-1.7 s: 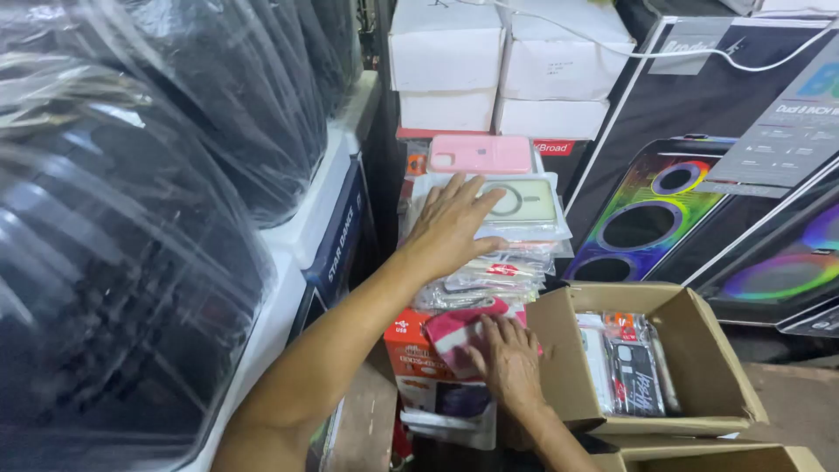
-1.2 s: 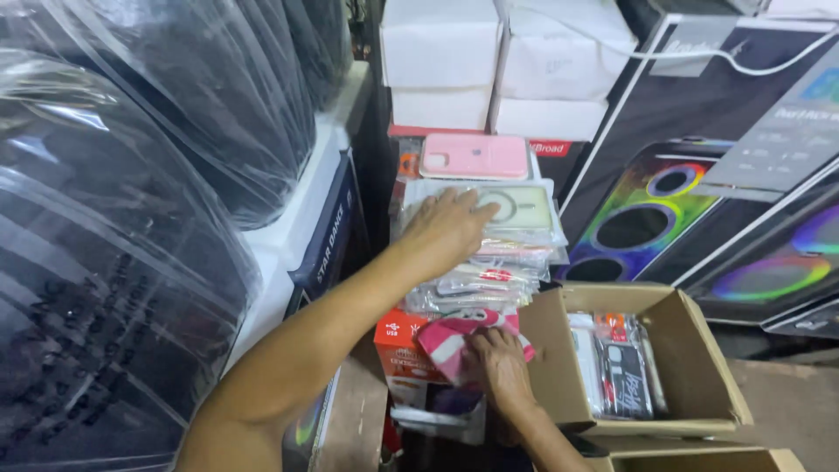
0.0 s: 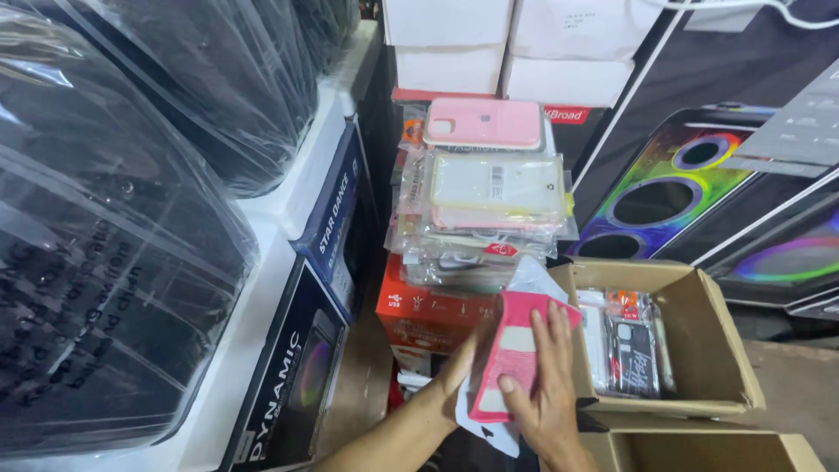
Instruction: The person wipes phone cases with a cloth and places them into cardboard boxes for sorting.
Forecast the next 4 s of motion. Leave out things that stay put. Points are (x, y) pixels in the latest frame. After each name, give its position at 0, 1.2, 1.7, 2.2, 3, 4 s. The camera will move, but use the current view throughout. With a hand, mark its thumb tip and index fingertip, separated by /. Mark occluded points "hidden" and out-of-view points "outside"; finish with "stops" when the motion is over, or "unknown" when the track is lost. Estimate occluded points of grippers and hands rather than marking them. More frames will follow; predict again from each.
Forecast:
pink and white striped cloth: (522, 351) (512, 343) (516, 320) (495, 342) (529, 318) (478, 382)
ring phone case in white pouch: (505, 361) (498, 361) (496, 376) (497, 374) (505, 389) (480, 344)
left hand: (491, 317)/(537, 320) (474, 316)/(524, 319) (491, 323)/(531, 333) (486, 336)/(519, 337) (495, 349)/(526, 353) (465, 332)/(500, 335)
right hand: (504, 370)/(536, 312) (493, 354)/(496, 312) (496, 315)/(500, 283) (472, 350)/(469, 311) (521, 331)/(523, 296) (484, 387)/(489, 351)

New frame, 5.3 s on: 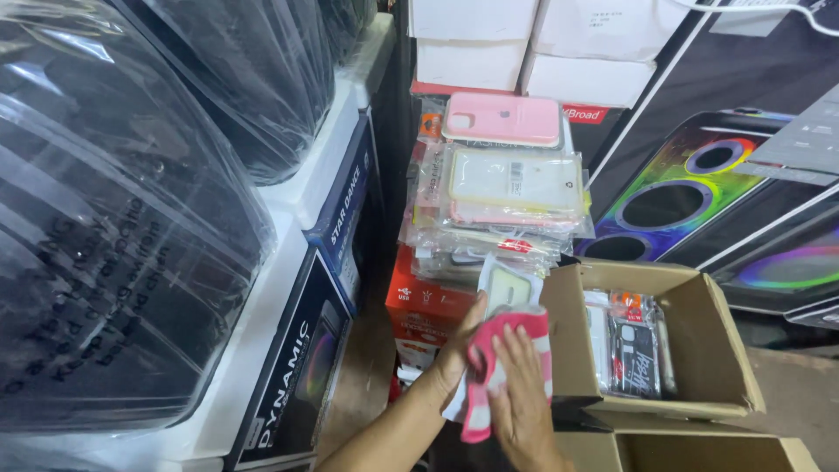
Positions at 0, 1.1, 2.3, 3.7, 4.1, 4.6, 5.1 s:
pink and white striped cloth: (506, 367) (503, 370) (573, 326) (529, 323) (512, 339) (499, 382) (564, 330)
ring phone case in white pouch: (498, 328) (485, 307) (516, 344) (496, 371) (481, 378) (494, 333) (508, 352)
left hand: (481, 299)/(519, 303) (467, 306)/(492, 296) (498, 320)/(489, 293) (490, 335)/(523, 318) (482, 337)/(517, 328) (460, 307)/(521, 317) (501, 349)/(514, 320)
right hand: (491, 377)/(499, 333) (501, 390)/(500, 348) (559, 344)/(545, 319) (520, 334)/(525, 294) (492, 346)/(492, 307) (487, 392)/(493, 350) (567, 325)/(570, 292)

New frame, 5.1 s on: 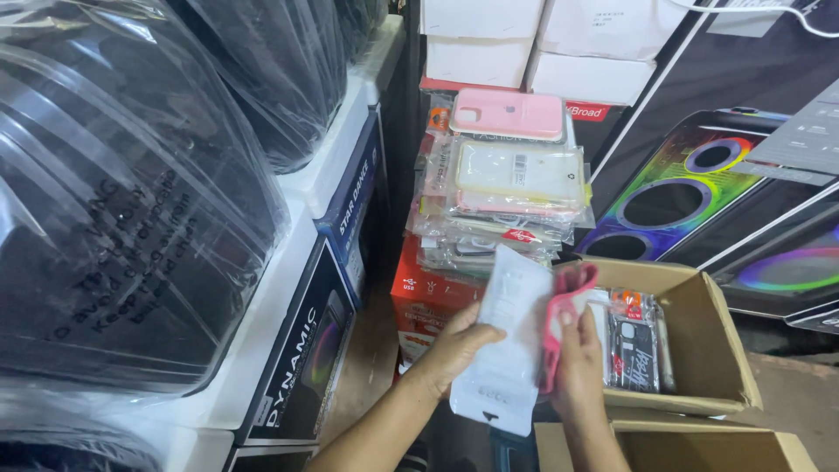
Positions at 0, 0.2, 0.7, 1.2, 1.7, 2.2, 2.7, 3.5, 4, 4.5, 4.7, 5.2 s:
pink and white striped cloth: (564, 319) (524, 355) (536, 357) (527, 374) (518, 338) (523, 304) (514, 319) (525, 354) (557, 332) (522, 330) (512, 324) (518, 348)
ring phone case in white pouch: (509, 338) (499, 319) (498, 315) (506, 304) (504, 322) (501, 356) (499, 339) (490, 311) (486, 302) (502, 309) (502, 322) (497, 310)
left hand: (502, 335)/(515, 308) (496, 317)/(505, 290) (494, 317)/(499, 296) (511, 320)/(504, 288) (483, 309)/(520, 316) (498, 329)/(519, 318) (496, 311)/(508, 304) (481, 298)/(483, 285) (476, 295)/(476, 277) (484, 307)/(509, 302) (484, 309)/(509, 309) (476, 307)/(501, 304)
right hand: (567, 313)/(570, 283) (533, 346)/(538, 316) (546, 347)/(534, 336) (535, 366)/(528, 348) (510, 352)/(520, 311) (514, 309)/(524, 268) (509, 323)/(528, 285) (522, 342)/(516, 331) (556, 354)/(571, 315) (495, 360)/(502, 312) (490, 356)/(496, 305) (493, 365)/(509, 322)

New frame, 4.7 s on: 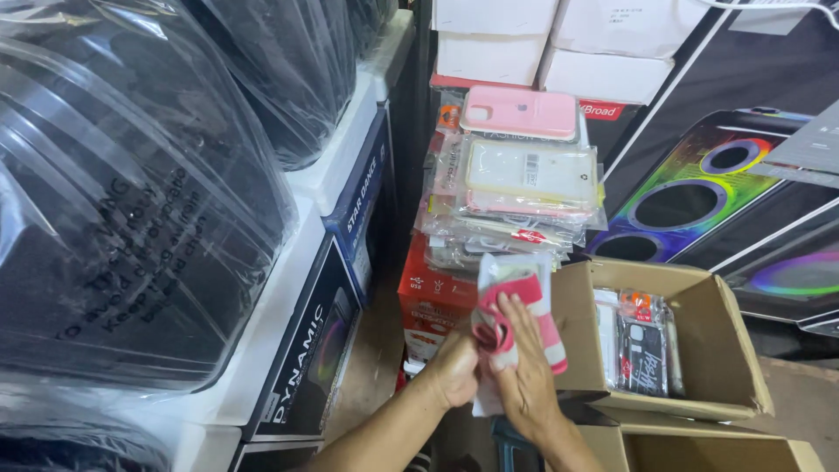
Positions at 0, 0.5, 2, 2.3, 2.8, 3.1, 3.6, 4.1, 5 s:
pink and white striped cloth: (519, 324) (524, 348) (584, 318) (543, 350) (521, 294) (513, 306) (522, 299) (478, 287) (531, 286)
ring phone case in white pouch: (509, 321) (503, 310) (552, 357) (532, 349) (452, 337) (443, 337) (478, 333) (497, 330) (491, 327)
left hand: (490, 309)/(515, 308) (482, 306)/(507, 303) (550, 337)/(567, 327) (529, 322)/(554, 323) (453, 322)/(461, 302) (445, 316)/(449, 290) (484, 321)/(485, 295) (505, 330)/(497, 293) (497, 329)/(487, 296)
right hand: (496, 356)/(502, 304) (499, 365)/(515, 322) (575, 333)/(569, 315) (540, 364)/(541, 335) (516, 309)/(522, 280) (482, 313)/(481, 288) (498, 315)/(500, 292) (511, 321)/(517, 295) (504, 333)/(514, 298)

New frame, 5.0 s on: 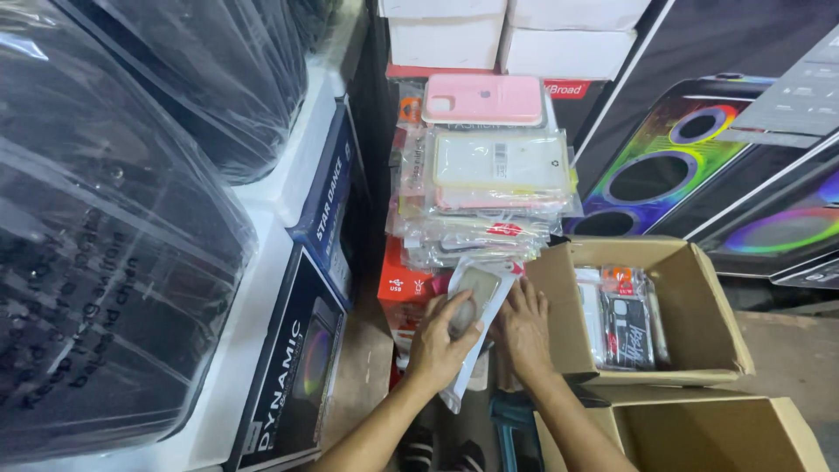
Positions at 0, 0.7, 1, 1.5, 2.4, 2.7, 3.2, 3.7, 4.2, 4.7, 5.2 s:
pink and white striped cloth: (511, 273) (554, 346) (624, 408) outside outside (627, 363) (533, 306) (532, 308) (556, 312) (546, 297) (556, 291)
ring phone case in white pouch: (473, 321) (505, 341) (592, 390) (713, 461) (642, 453) stops
yellow-edged clear phone case in plastic bag: (498, 160) (498, 160) (498, 160) (498, 160) (498, 160) (498, 160) (518, 164) (532, 139) (525, 327) (524, 365) (524, 358)
left hand: (480, 322)/(467, 289) (499, 304)/(531, 312) (600, 357)/(622, 378) outside/(724, 463) (700, 436)/(700, 430) (586, 283)/(613, 257) (498, 198)/(509, 159) (494, 183)/(505, 157) (528, 319)/(534, 311) (522, 319)/(557, 320) (516, 321)/(541, 328)
right hand: (489, 323)/(496, 286) (573, 337)/(570, 330) (644, 413)/(638, 398) outside outside/(743, 471) (641, 355)/(631, 343) (545, 301)/(534, 295) (546, 299)/(536, 291) (552, 333)/(562, 308) (547, 308)/(561, 275) (555, 306)/(567, 276)

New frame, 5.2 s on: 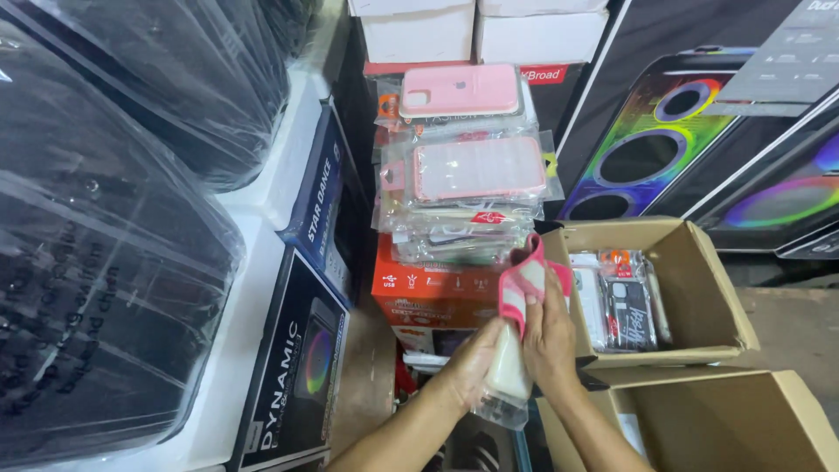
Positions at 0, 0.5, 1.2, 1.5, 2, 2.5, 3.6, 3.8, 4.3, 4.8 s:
pink and white striped cloth: (531, 285) (531, 274) (544, 323) (485, 351) (474, 360) (471, 361) (542, 315) (512, 344) (534, 311) (472, 371)
yellow-edged clear phone case in plastic bag: (511, 354) (512, 348) (516, 341) (503, 329) (491, 320) (485, 323) (497, 338) (481, 325) (489, 337) (474, 322)
left hand: (498, 318)/(525, 323) (511, 323)/(532, 313) (512, 318)/(504, 288) (486, 312)/(515, 300) (459, 322)/(497, 307) (471, 309)/(511, 301) (474, 319)/(487, 304) (469, 314)/(458, 280) (475, 327)/(453, 279) (452, 292)/(485, 289)
right hand: (531, 300)/(542, 269) (520, 286)/(526, 253) (536, 337)/(530, 317) (494, 353)/(490, 319) (474, 368)/(472, 326) (473, 368)/(477, 322) (542, 314)/(541, 290) (516, 347)/(521, 317) (541, 307)/(528, 287) (482, 377)/(482, 341)

